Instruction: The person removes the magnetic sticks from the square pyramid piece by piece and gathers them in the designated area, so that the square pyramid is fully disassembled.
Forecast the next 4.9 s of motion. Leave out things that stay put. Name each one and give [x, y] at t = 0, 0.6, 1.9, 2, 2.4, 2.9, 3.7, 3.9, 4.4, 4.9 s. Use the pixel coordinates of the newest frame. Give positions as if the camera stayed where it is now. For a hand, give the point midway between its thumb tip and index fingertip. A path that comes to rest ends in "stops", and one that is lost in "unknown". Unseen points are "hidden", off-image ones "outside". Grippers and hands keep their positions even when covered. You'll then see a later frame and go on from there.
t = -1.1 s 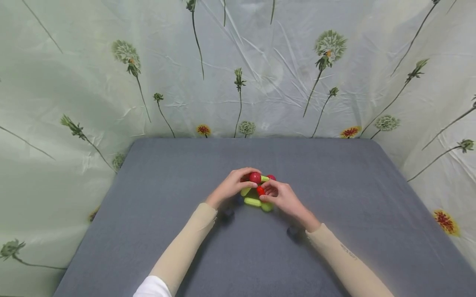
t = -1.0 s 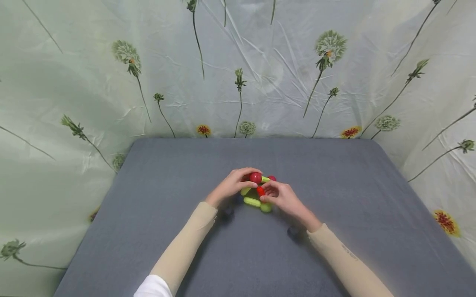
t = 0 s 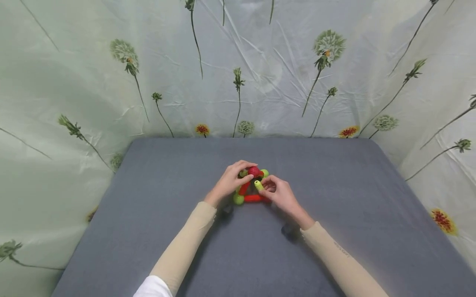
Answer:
red magnetic ball: [254, 172] [256, 175] [256, 182] [256, 181] [248, 163] [247, 162] [252, 164] stops
red magnetic ball: [266, 199] [246, 205] [237, 206] stops
green magnetic ball: [239, 199] hidden hidden hidden [238, 180] stops
green magnetic ball: [264, 173] [269, 195] [266, 208] stops
red magnetic stick: [244, 189] hidden [245, 179] [245, 179] [245, 179] [245, 179] [245, 179] [246, 180] [244, 170] [213, 165]
green magnetic stick: [243, 173] hidden hidden hidden [261, 183] stops
green magnetic stick: [259, 186] [247, 191] [243, 194] stops
red magnetic stick: [260, 174] [263, 183] [261, 197] stops
red magnetic stick: [253, 198] [239, 195] hidden hidden [238, 192] stops
green magnetic stick: hidden [258, 198] [252, 206] stops
left hand: [254, 171] [253, 174] [255, 183] [255, 181] [246, 163] [246, 161] [245, 160] [244, 172] [244, 172] [213, 165]

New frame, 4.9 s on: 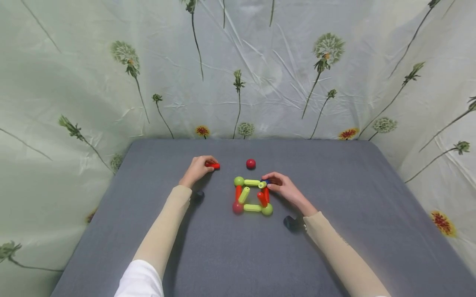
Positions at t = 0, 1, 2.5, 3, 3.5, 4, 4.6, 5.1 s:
green magnetic stick: [262, 185] [257, 181] [213, 170] stops
green magnetic stick: [244, 196] [244, 196] [243, 193] [213, 177] stops
red magnetic stick: [262, 199] [262, 199] [262, 199] [262, 199] [262, 199] [258, 197] [210, 180] [215, 180]
left hand: [213, 166] [255, 182] [244, 192] [207, 176] [215, 174] [257, 198] [204, 182] [214, 178]

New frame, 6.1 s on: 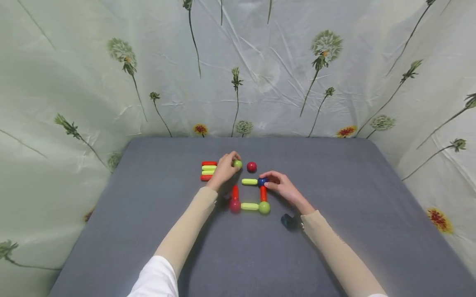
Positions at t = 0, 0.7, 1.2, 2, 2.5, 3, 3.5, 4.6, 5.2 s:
red magnetic ball: [235, 206] [235, 206] [235, 206] [235, 206] [235, 206] [235, 206] [236, 204] [242, 161] [242, 163]
green magnetic stick: [249, 181] [250, 182] [245, 176] [224, 178] [208, 180] stops
red magnetic stick: [236, 192] [236, 192] [236, 192] [236, 192] [235, 190] [209, 186] stops
left hand: [238, 164] [249, 184] [242, 178] [227, 185] [234, 190] [203, 186] [236, 209] [242, 158] [252, 209]

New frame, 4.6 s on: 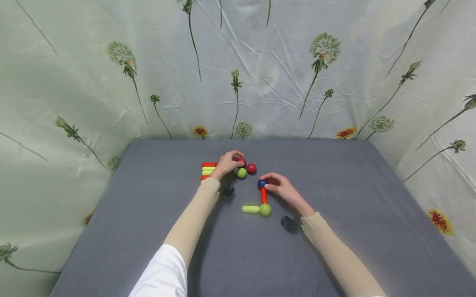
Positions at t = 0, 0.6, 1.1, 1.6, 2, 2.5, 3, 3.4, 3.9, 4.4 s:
green magnetic ball: [265, 210] [265, 210] [265, 210] [260, 210] [247, 204] [246, 204] [238, 194] [230, 170] stops
blue magnetic ball: [262, 185] [262, 184] [262, 184] [263, 184] [269, 190] stops
green magnetic stick: [251, 209] [253, 209] [234, 198] [210, 192] stops
left hand: [241, 160] [251, 211] [231, 200] [204, 193] [242, 204] [248, 205] [239, 196] [230, 170] [239, 174] [256, 196]
right hand: [260, 183] [260, 183] [261, 183] [261, 184] [265, 190] stops

